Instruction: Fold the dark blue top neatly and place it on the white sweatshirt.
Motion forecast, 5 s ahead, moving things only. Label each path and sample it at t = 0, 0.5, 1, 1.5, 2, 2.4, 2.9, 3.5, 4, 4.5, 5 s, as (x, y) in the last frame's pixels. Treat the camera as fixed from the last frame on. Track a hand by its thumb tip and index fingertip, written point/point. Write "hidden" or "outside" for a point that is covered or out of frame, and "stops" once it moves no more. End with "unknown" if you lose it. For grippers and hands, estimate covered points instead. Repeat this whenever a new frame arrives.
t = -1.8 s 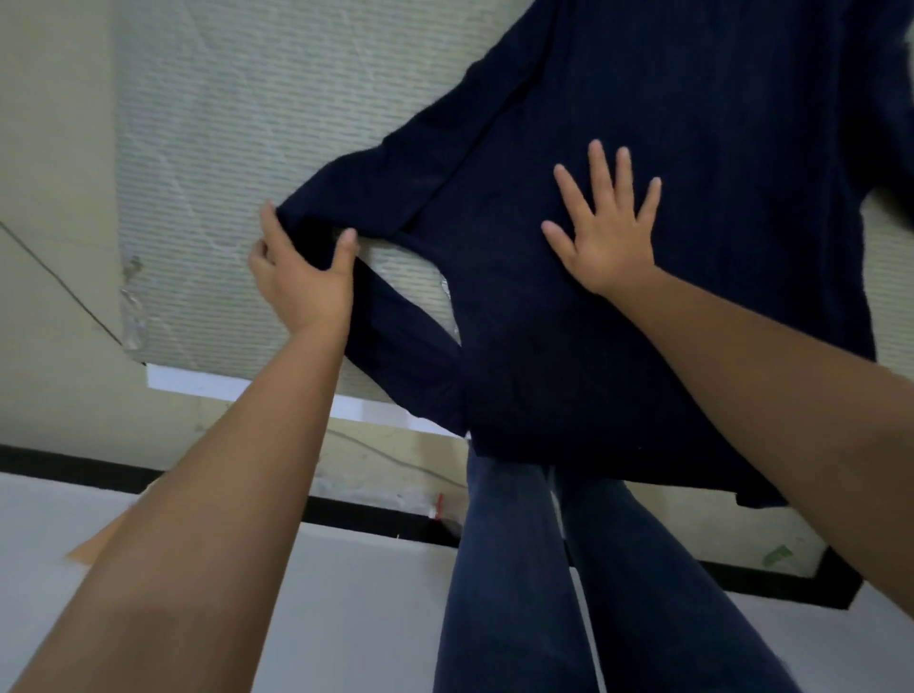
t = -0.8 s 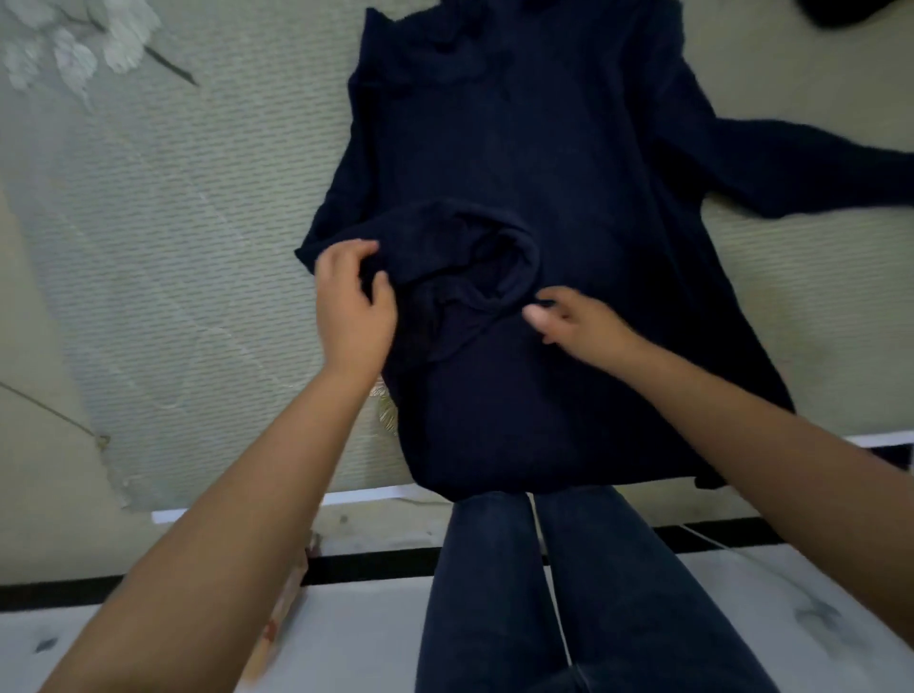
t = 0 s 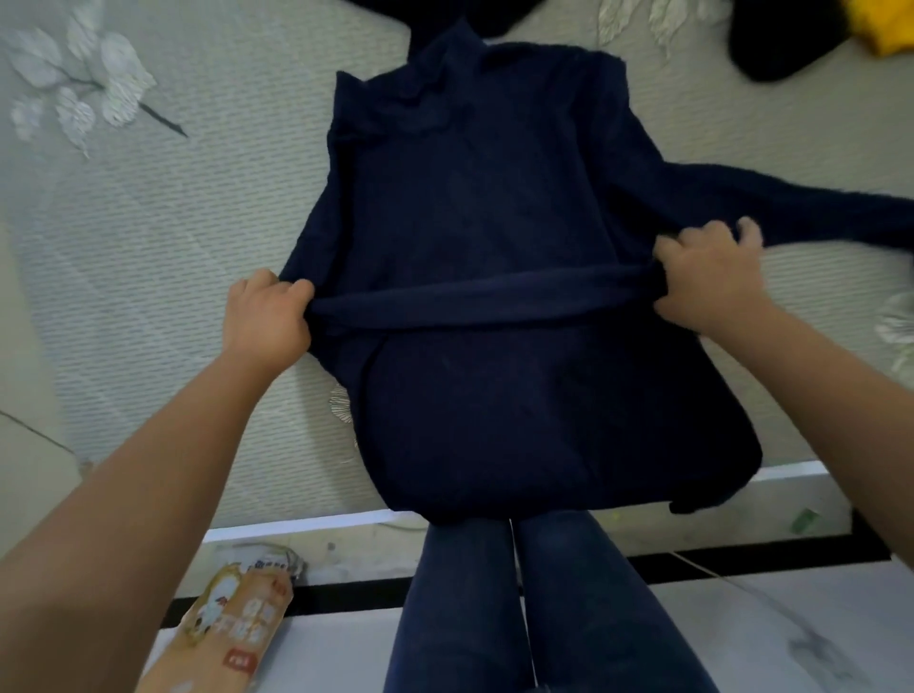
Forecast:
dark blue turtleneck top: (507, 272) (506, 276) (483, 301) (489, 301) (480, 300) (473, 296) (479, 297) (463, 301) (467, 302) (467, 302) (523, 291)
left hand: (275, 317)/(285, 309) (373, 348)/(347, 325) (295, 447)/(299, 442) (327, 375)/(337, 337) (259, 271)/(254, 262) (220, 291)/(230, 266) (283, 277)/(285, 273) (326, 326)/(304, 292) (360, 375)/(316, 327) (546, 335)/(539, 277) (625, 295)/(608, 227)
right hand: (666, 301)/(671, 259) (655, 236)/(661, 211) (654, 334)/(629, 317) (606, 316)/(598, 280) (624, 278)/(610, 271) (650, 207)/(633, 202) (648, 226)/(640, 222) (622, 172)/(637, 123) (575, 245)/(574, 206) (851, 314)/(867, 301) outside

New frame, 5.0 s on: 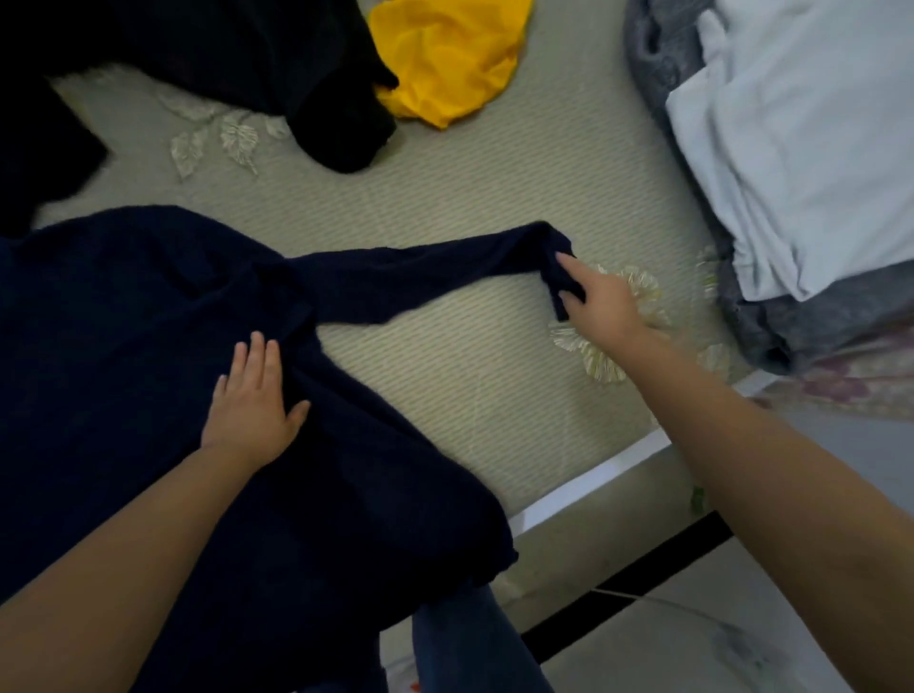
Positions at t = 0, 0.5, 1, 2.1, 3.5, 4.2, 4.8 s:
dark blue turtleneck top: (186, 429) (183, 464) (141, 477) (82, 482) (130, 442) (213, 451) (168, 427)
left hand: (306, 393)/(261, 333) (158, 449)/(105, 401) outside (42, 580)/outside (198, 255)/(173, 231) (170, 190)/(161, 190) (99, 522)/(32, 498)
right hand: (567, 294)/(564, 250) (279, 278)/(254, 206) (97, 485)/(57, 439) (196, 355)/(172, 301) (299, 345)/(295, 327) (353, 357)/(352, 330) (220, 378)/(211, 327)

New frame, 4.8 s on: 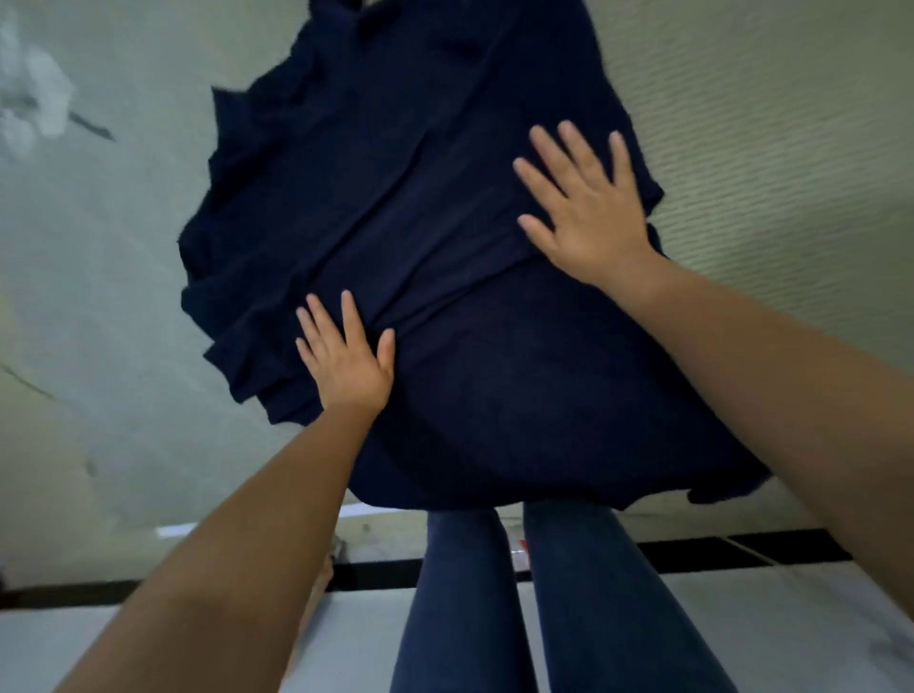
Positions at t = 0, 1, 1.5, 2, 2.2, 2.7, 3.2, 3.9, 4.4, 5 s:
dark blue turtleneck top: (457, 257) (436, 338) (432, 394) (435, 338) (440, 333) (419, 363) (444, 374) (374, 259) (391, 219) (394, 214)
left hand: (384, 331)/(337, 295) (522, 549)/(487, 499) (655, 517)/(582, 463) (620, 472)/(579, 457) (603, 470)/(594, 470) (547, 564)/(540, 540) (351, 528)/(298, 477) (138, 226)/(148, 210) (160, 170)/(174, 168) (216, 223)/(167, 213)
right hand: (519, 216)/(517, 155) (781, 512)/(755, 495) (764, 393)/(732, 395) (656, 381)/(586, 382) (675, 355)/(616, 348) (659, 295)/(636, 306) (729, 185)/(703, 187) outside outside (446, 40)/outside

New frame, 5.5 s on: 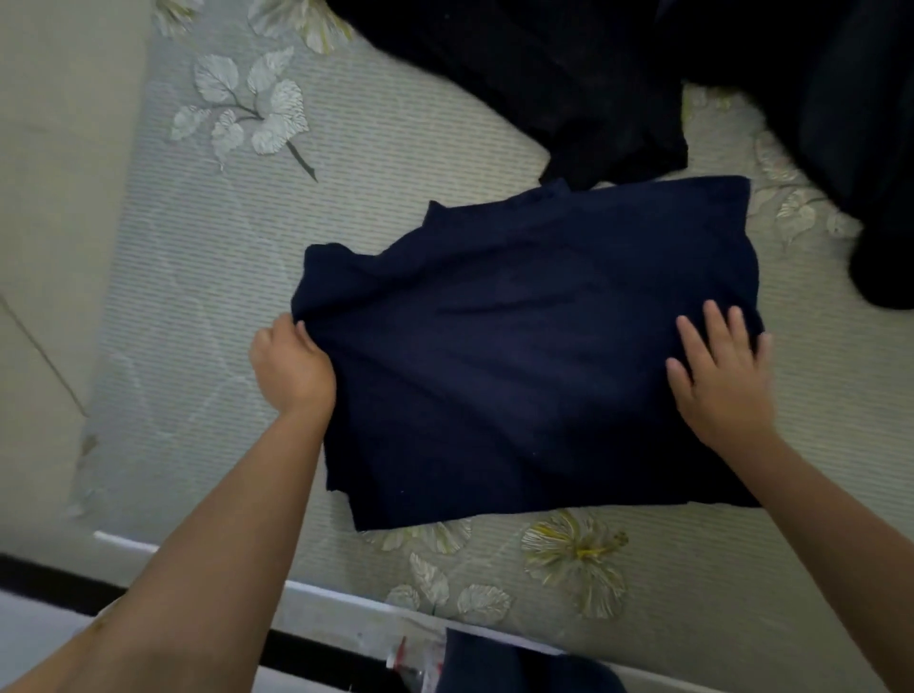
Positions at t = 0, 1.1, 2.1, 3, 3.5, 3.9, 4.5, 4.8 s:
dark blue turtleneck top: (536, 357) (528, 357) (538, 370) (549, 372) (521, 372) (445, 377) (428, 365) (428, 367)
left hand: (287, 322)/(288, 329) (307, 523)/(316, 536) (406, 231)/(390, 238) (692, 262)/(714, 261) (567, 251)/(589, 253) (321, 298)/(349, 290) (288, 366)/(345, 353) (331, 402)/(370, 361)
right hand: (669, 360)/(684, 335) (773, 437)/(777, 448) (589, 322)/(600, 301) (722, 395)/(729, 414) (598, 450)/(619, 450) (382, 479)/(375, 474) (300, 494)/(376, 453) (333, 483)/(382, 456)

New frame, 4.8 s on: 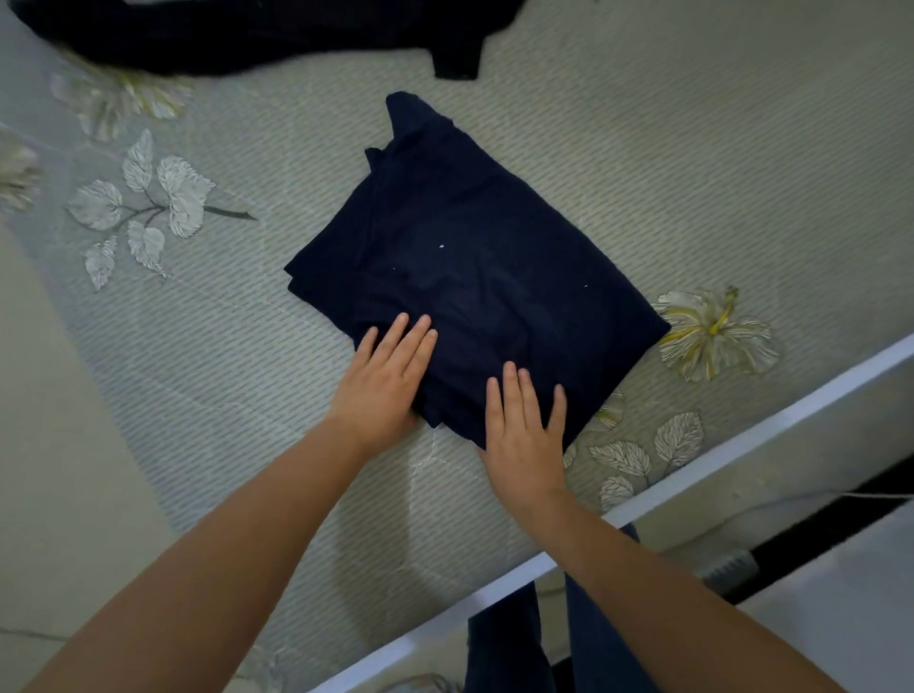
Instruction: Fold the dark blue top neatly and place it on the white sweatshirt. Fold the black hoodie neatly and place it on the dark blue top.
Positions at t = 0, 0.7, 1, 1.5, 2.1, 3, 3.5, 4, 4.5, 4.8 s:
dark blue turtleneck top: (478, 279) (710, 281) outside hidden hidden outside hidden hidden hidden hidden
left hand: (420, 384)/(427, 316) (572, 321)/(629, 250) outside unknown
right hand: (477, 455)/(498, 394) (830, 384)/(846, 302) outside unknown

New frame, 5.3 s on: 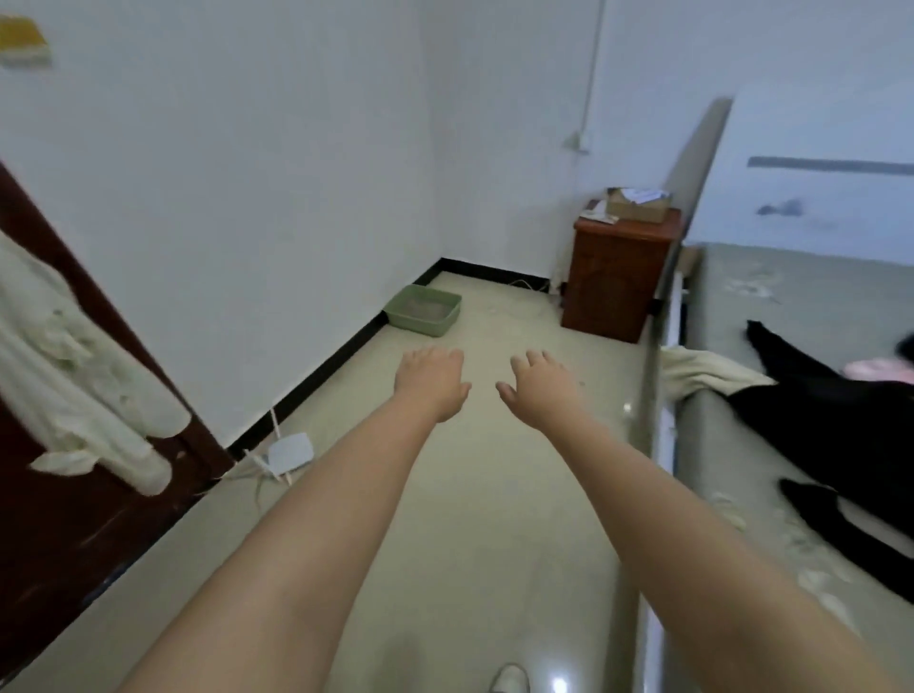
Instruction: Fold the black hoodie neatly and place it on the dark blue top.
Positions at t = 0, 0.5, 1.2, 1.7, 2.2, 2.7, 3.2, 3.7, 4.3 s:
black hoodie with cream hood: (850, 429) (850, 429) (850, 429) (893, 445) (888, 453) (878, 440) (869, 439) (860, 435) (889, 430)
left hand: (470, 379)/(453, 359) (691, 289)/(681, 283) (828, 405)/(833, 398) (813, 408)/(812, 409) (788, 408)/(784, 408) (754, 385)/(747, 378) (755, 392)/(762, 397) (710, 396)/(718, 397) (816, 361)/(804, 364)
right hand: (498, 380)/(516, 365) (769, 317)/(789, 318) (854, 436)/(890, 451) (848, 473)/(846, 464) (807, 484)/(808, 467) (802, 474)/(807, 462) (800, 466)/(798, 464) (781, 390)/(774, 377) outside

